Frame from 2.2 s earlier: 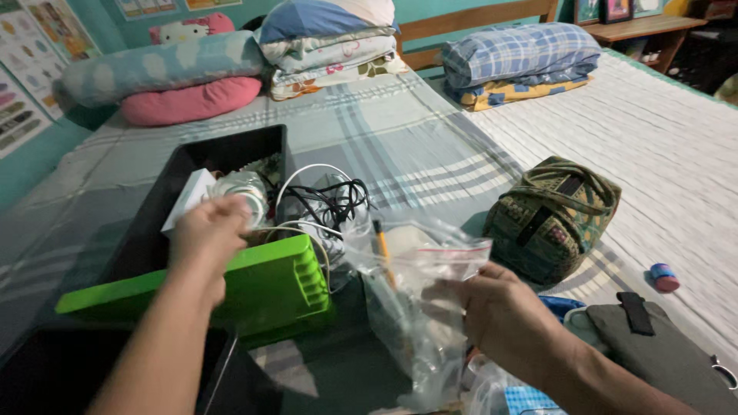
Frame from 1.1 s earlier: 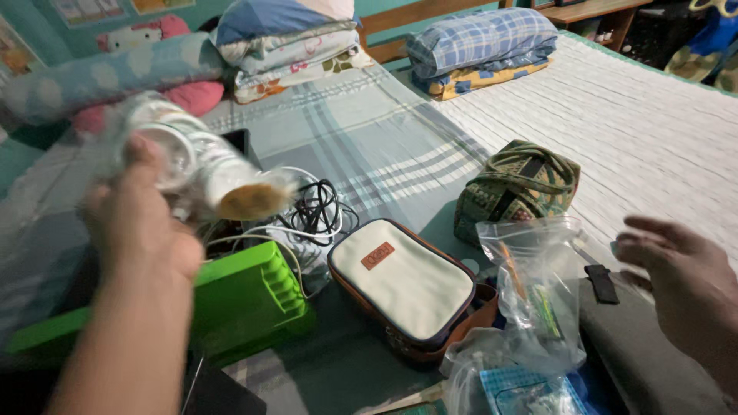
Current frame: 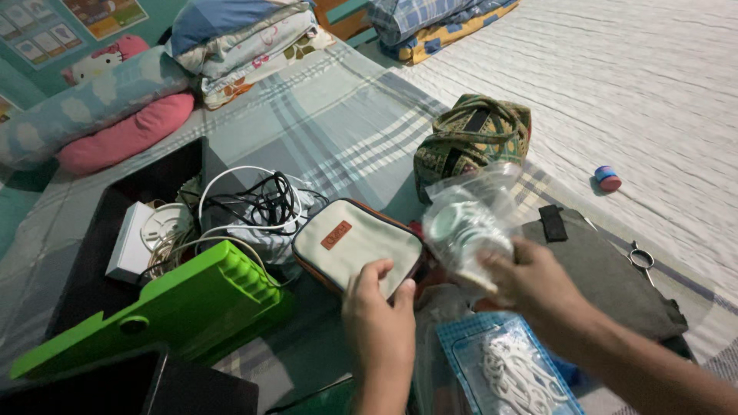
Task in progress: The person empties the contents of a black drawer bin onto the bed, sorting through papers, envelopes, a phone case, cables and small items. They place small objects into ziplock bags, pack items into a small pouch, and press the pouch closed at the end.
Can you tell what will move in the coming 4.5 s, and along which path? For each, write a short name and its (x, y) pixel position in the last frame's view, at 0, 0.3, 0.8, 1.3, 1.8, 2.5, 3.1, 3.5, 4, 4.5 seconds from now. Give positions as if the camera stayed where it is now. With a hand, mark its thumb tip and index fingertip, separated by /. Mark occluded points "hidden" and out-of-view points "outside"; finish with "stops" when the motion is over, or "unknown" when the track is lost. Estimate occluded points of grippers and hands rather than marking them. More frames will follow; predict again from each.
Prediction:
plastic-wrapped pack of white round spools: (467, 236) (465, 246) (447, 245) (425, 268) stops
left hand: (411, 280)/(387, 263) (401, 290)/(386, 268) (373, 282)/(352, 272) (363, 304)/(363, 305) (363, 309)/(371, 318) (356, 314)/(362, 317) (359, 315)/(364, 328) (362, 318)/(363, 336) (348, 313)/(345, 316) (342, 304)/(341, 306)
right hand: (479, 248)/(472, 256) (474, 263)/(497, 242) (453, 293)/(441, 270) (393, 336)/(389, 319) (372, 322)/(370, 327) (375, 322)/(377, 330) (362, 317)/(358, 327) (367, 313)/(365, 319) (381, 314)/(389, 318) (435, 262)/(443, 267)

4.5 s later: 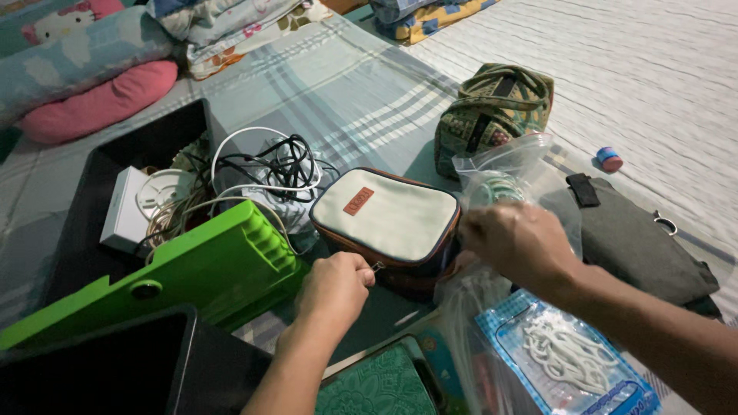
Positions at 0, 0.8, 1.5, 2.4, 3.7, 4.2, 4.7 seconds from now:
large clear ziplock bag: (519, 179) (519, 179) (519, 179) (519, 179) (519, 179) (519, 179) (504, 218)
cream-lidded zip pouch with brown trim: (386, 225) (378, 217) (390, 214) (391, 271) (382, 308) (379, 301) (390, 305)
left hand: (367, 273)/(365, 276) (443, 254)/(438, 229) (444, 250)/(439, 232) (402, 288)/(404, 279) (317, 273)/(318, 260) (310, 260)/(312, 255) (331, 269)/(333, 257)
right hand: (468, 229)/(474, 235) (457, 253)/(452, 253) (473, 235)/(462, 231) (450, 276)/(444, 267) (389, 349)/(379, 302) (394, 343)/(378, 303) (515, 206)/(538, 180)

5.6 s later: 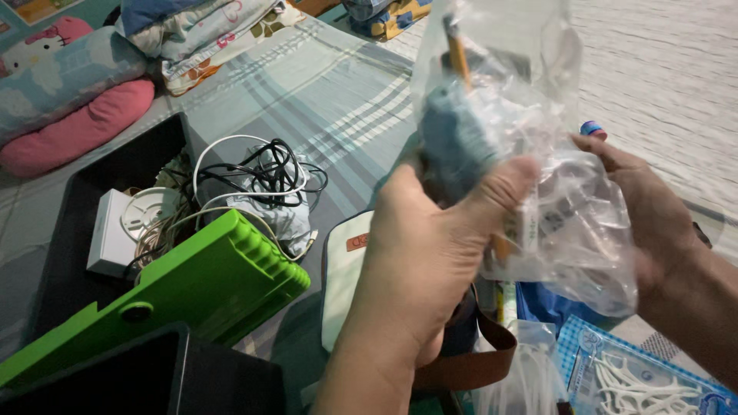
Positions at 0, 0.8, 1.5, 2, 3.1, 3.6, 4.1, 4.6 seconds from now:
large clear ziplock bag: (525, 161) (473, 191) (516, 221) (512, 238) (549, 297) stops
small ziplock bag of blue items: (455, 138) (446, 151) (488, 174) (582, 125) (556, 162) (485, 170) (532, 188) (541, 195)
orange pen: (476, 138) (486, 242) (492, 278) (508, 292) (562, 308) stops
left hand: (524, 168)/(490, 170) (462, 200)/(438, 187) (424, 199)/(452, 204) (438, 205)/(477, 209) (478, 156)/(491, 160) (447, 181)/(445, 174) (577, 261)/(543, 226) (465, 209)/(459, 205)
right hand: (581, 133)/(531, 145) (520, 189)/(486, 186) (568, 145)/(531, 123) (614, 92)/(592, 105) (611, 107)/(556, 124) (559, 142)/(522, 159) (572, 159)/(527, 175) (578, 168)/(533, 183)

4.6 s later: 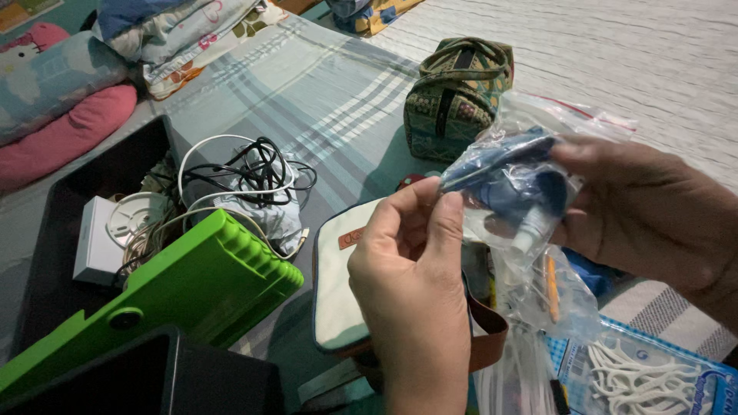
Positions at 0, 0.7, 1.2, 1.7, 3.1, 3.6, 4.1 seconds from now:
large clear ziplock bag: (542, 286) (550, 235) (527, 225) (536, 254) (542, 116) (566, 87) (546, 90)
small ziplock bag of blue items: (525, 173) (618, 152) (591, 176) (612, 177) stops
orange pen: (551, 286) (551, 286) (551, 286) hidden (606, 119) (633, 83) (564, 105)
slim dark metal tool: hidden hidden hidden hidden (552, 106) (543, 127) (509, 111)
left hand: (452, 193)/(447, 191) (563, 234)/(517, 182) (531, 261)/(470, 202) (502, 271)/(484, 207) (452, 166)/(460, 140) (514, 119)/(501, 132) (545, 159)/(534, 142)
right hand: (561, 149)/(519, 166) (619, 137)/(626, 139) (580, 160)/(566, 143) (518, 256)/(527, 251) (608, 132)/(581, 152) (626, 103)/(598, 125) (597, 109)/(566, 98)

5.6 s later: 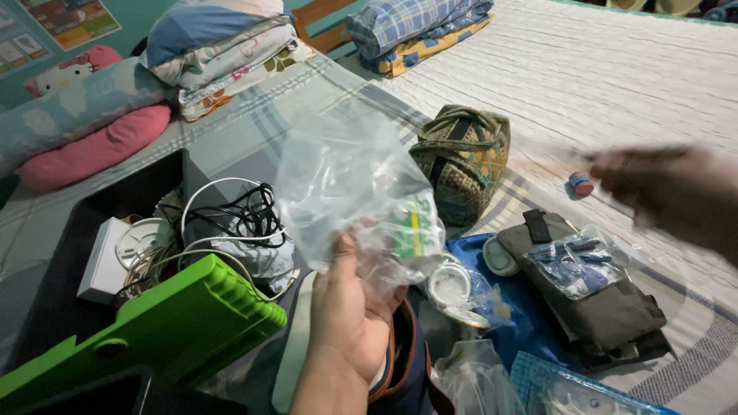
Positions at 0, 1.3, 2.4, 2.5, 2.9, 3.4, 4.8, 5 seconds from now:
large clear ziplock bag: (357, 202) (431, 198) (503, 231) (501, 213) (532, 174) (512, 182) (480, 200) (480, 200)
plastic-wrapped pack of white round spools: (452, 288) (452, 288) (452, 288) (452, 288) (452, 288) (452, 288) (378, 289) (390, 292)
cream-lidded zip pouch with brown trim: (352, 352) (352, 352) (352, 352) (352, 352) (344, 335) (347, 337) outside outside
orange pen: (542, 168) hidden hidden hidden (368, 248) stops
small silver tube: hidden (545, 264) (624, 243) (613, 227) hidden hidden (500, 240) (500, 240)
left hand: (341, 239)/(367, 230) (424, 234)/(435, 222) (441, 253)/(437, 253) (442, 256)/(430, 254) (375, 281)/(357, 260) (423, 354)/(367, 275) (327, 244)/(310, 227) (349, 257)/(325, 239)
right hand: (604, 160)/(591, 172) (499, 242)/(486, 237) (569, 166)/(536, 207) (573, 142)/(539, 171) (533, 175)/(521, 172) (533, 229)/(516, 202) (356, 356)/(363, 305) (368, 322)/(380, 254)

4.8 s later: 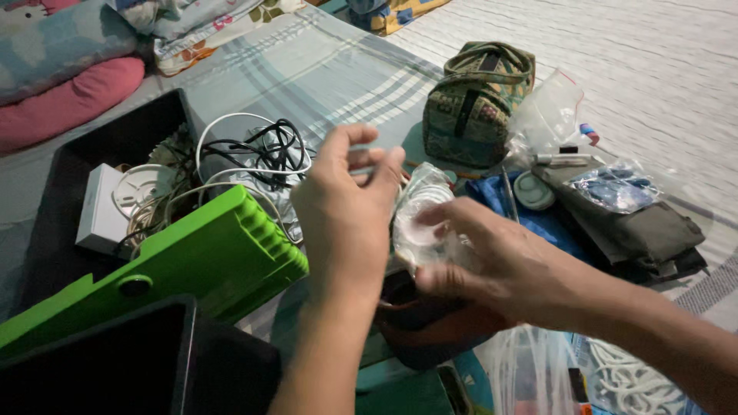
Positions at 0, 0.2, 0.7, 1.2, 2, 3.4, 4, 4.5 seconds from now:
plastic-wrapped pack of white round spools: (424, 219) (433, 225) (450, 233) (408, 227) (431, 235) (415, 233) (411, 232) (403, 214)
cream-lidded zip pouch with brown trim: (415, 305) (428, 302) (422, 274) (414, 258) (403, 234) (395, 246) (393, 244) (379, 231)
left hand: (397, 154)/(373, 140) (423, 166)/(389, 153) (440, 205)/(421, 212) (366, 169)/(355, 175) (435, 277)/(438, 253) (378, 254)/(359, 233) (383, 241)/(351, 214) (415, 248)/(391, 242)
right hand: (424, 273)/(420, 228) (424, 247)/(434, 179) (448, 224)/(441, 202) (420, 224)/(412, 157) (415, 210)/(431, 182) (417, 226)/(422, 191) (414, 232)/(416, 197) (424, 268)/(413, 227)

